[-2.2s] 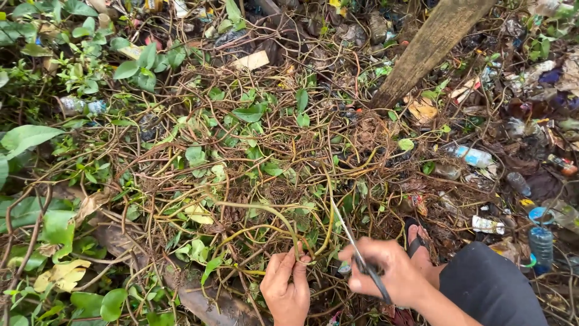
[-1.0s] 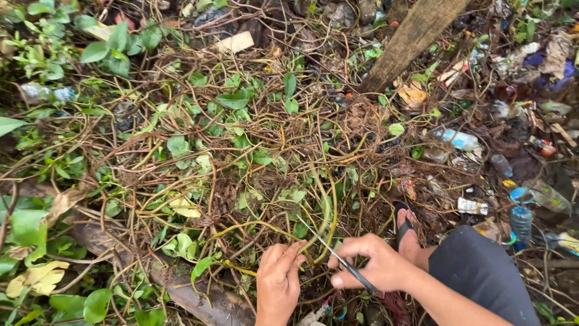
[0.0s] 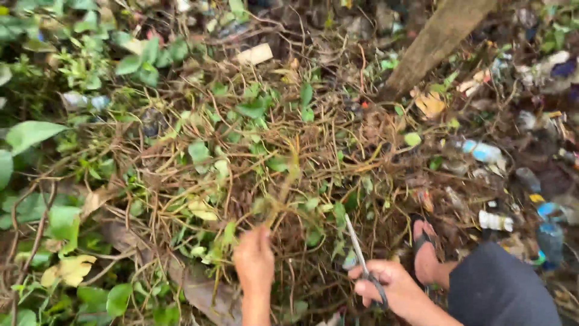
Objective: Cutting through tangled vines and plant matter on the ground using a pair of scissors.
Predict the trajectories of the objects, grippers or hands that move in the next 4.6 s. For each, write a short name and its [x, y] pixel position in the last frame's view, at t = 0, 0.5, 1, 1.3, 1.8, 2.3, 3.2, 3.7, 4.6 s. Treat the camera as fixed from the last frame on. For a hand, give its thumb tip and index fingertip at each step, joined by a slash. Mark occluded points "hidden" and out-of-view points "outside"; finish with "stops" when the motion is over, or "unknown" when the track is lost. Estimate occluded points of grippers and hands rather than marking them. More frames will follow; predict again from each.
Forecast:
black-handled scissors: [365, 267] [347, 272] [309, 200] [314, 189] [346, 242] [342, 237] [322, 254] [371, 267] [322, 296]
long yellow-green vine stem: [276, 208] [207, 196] [230, 208] [265, 212] [284, 192] [251, 212] [267, 219] [260, 227] [246, 247]
left hand: [265, 232]/[264, 229] [204, 239]/[217, 232] [223, 273]/[227, 260] [257, 254]/[221, 240] [280, 221]/[285, 215] [237, 258]/[246, 254] [274, 255]/[269, 247] [270, 260]/[274, 255] [205, 275]/[207, 262]
right hand: [359, 280]/[351, 274] [344, 289]/[330, 276] [299, 222]/[283, 216] [304, 213]/[289, 201] [341, 253]/[326, 253] [341, 254]/[315, 247] [306, 276]/[308, 263] [380, 303]/[365, 289] [327, 314]/[310, 306]

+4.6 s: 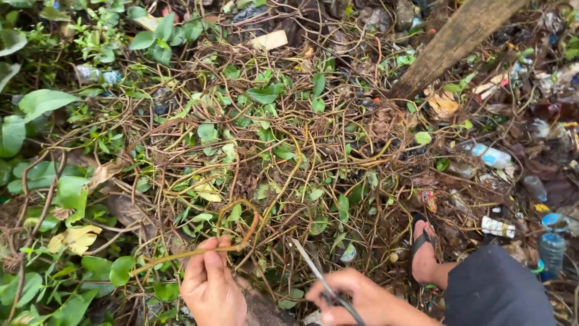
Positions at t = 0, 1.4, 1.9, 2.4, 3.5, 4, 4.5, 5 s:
black-handled scissors: [324, 284] [361, 281] [358, 273] [353, 271] [315, 279] [337, 288] [343, 267] [340, 235]
long yellow-green vine stem: [252, 231] [251, 191] [214, 210] hidden [269, 252] [279, 234] [282, 224] [302, 218]
left hand: [209, 254]/[213, 242] [224, 219]/[219, 216] [77, 196]/[71, 192] unknown
right hand: [328, 302]/[310, 293] [354, 288]/[351, 294] [349, 282]/[345, 285] [342, 281]/[338, 279] [314, 302]/[309, 272] [334, 303]/[329, 285] [337, 282]/[331, 257] [333, 253]/[331, 225]

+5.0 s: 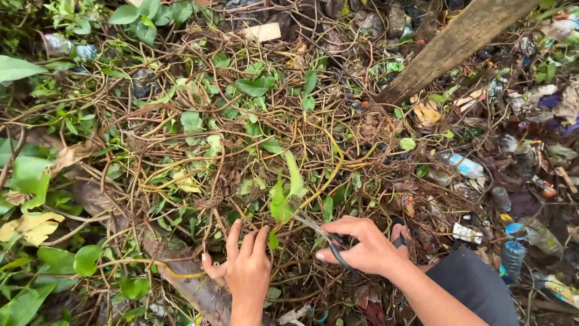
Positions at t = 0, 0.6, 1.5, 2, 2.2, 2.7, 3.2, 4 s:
black-handled scissors: [327, 238] [338, 252] [316, 263] [317, 260] [318, 259] [317, 256] [311, 262] [315, 274]
long yellow-green vine stem: [289, 218] [279, 223] [279, 232] [280, 232] [280, 232] [281, 231] [281, 235] [278, 236]
left hand: [252, 239]/[266, 232] [253, 244]/[261, 231] [249, 256]/[262, 233] [251, 253]/[265, 233] [250, 254]/[263, 231] [256, 246]/[263, 232] [259, 245]/[263, 244] [265, 239]/[256, 223]
right hand: [320, 256]/[319, 227] [324, 270]/[318, 247] [312, 282]/[305, 275] [315, 278]/[307, 274] [316, 277]/[307, 272] [312, 275]/[309, 271] [299, 278]/[300, 269] [308, 291]/[306, 276]

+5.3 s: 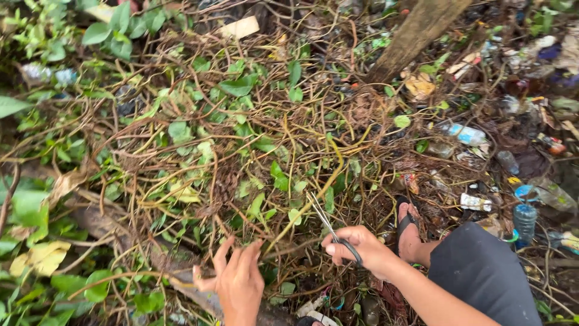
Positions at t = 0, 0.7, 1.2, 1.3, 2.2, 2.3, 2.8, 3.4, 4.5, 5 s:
black-handled scissors: [334, 235] [341, 234] [340, 253] [332, 267] [343, 251] [341, 248] [335, 249] [342, 256] [336, 254] [340, 252]
long yellow-green vine stem: [276, 241] [279, 256] [269, 248] [273, 248] [259, 265] stops
left hand: [254, 256]/[260, 243] [268, 270]/[265, 273] [265, 261]/[260, 260] [269, 258]/[264, 257] [284, 262]/[286, 264] [285, 263]/[286, 265] [286, 261]/[288, 264] [282, 259]/[285, 260] stops
right hand: [327, 247]/[321, 249] [334, 249]/[327, 246] [330, 271]/[322, 255] [324, 287]/[318, 267] [346, 276]/[336, 262] [343, 271]/[332, 257] [334, 269]/[326, 255] [342, 280]/[335, 266] [335, 276]/[333, 267] [340, 274]/[333, 266]

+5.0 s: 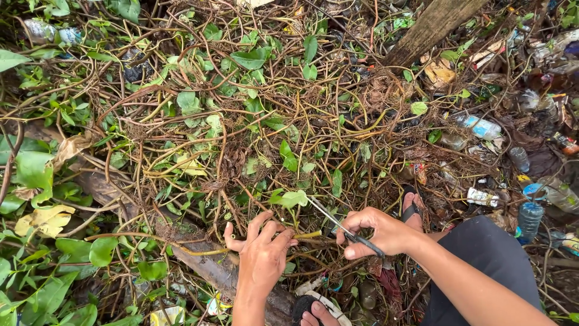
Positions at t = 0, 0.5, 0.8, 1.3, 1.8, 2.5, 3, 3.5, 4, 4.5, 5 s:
black-handled scissors: [347, 233] [340, 233] [352, 236] [351, 226] [335, 230] [339, 240] [331, 227] [332, 236] [343, 229] [347, 247] [316, 241]
long yellow-green vine stem: [261, 241] [263, 242] [263, 241] [266, 240] [272, 223] [252, 225] [254, 215] [262, 208] [255, 219] [272, 225] [261, 234]
left hand: [284, 238]/[290, 237] [284, 240]/[292, 238] [286, 240]/[291, 238] [296, 243]/[294, 241] [308, 220]/[297, 199] [264, 211]/[264, 209] [270, 209]/[259, 201] [283, 203]/[284, 200] [284, 202]/[283, 195] [312, 212]/[306, 202] [303, 212]/[299, 202]
right hand: [346, 255]/[339, 247] [340, 256]/[344, 243] [351, 260]/[341, 245] [353, 253]/[351, 240] [325, 243]/[325, 239] [328, 250]/[327, 252] [323, 243]/[325, 233] [320, 245]/[323, 251] [333, 239]/[331, 242] [345, 255]/[335, 263] [304, 256]/[314, 264]

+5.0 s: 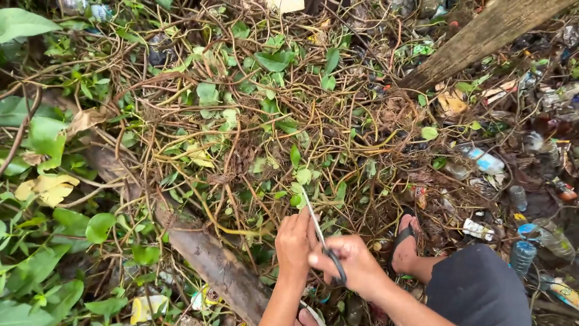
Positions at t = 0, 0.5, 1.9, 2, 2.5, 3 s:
black-handled scissors: [324, 247] [341, 269] [368, 274] [374, 272] [346, 239] [329, 221]
long yellow-green vine stem: [267, 233] [269, 202] [277, 225] [289, 197] [261, 189] [275, 208]
left hand: [311, 217]/[308, 207] [264, 200]/[264, 193] [303, 210]/[304, 205] [290, 207]/[288, 198] [259, 206]/[262, 198] [278, 220]/[279, 212]
right hand: [310, 261]/[319, 270] [336, 272]/[321, 278] [361, 279]/[349, 275] [372, 275]/[352, 272] [344, 256]/[322, 249] [314, 232]/[315, 238]

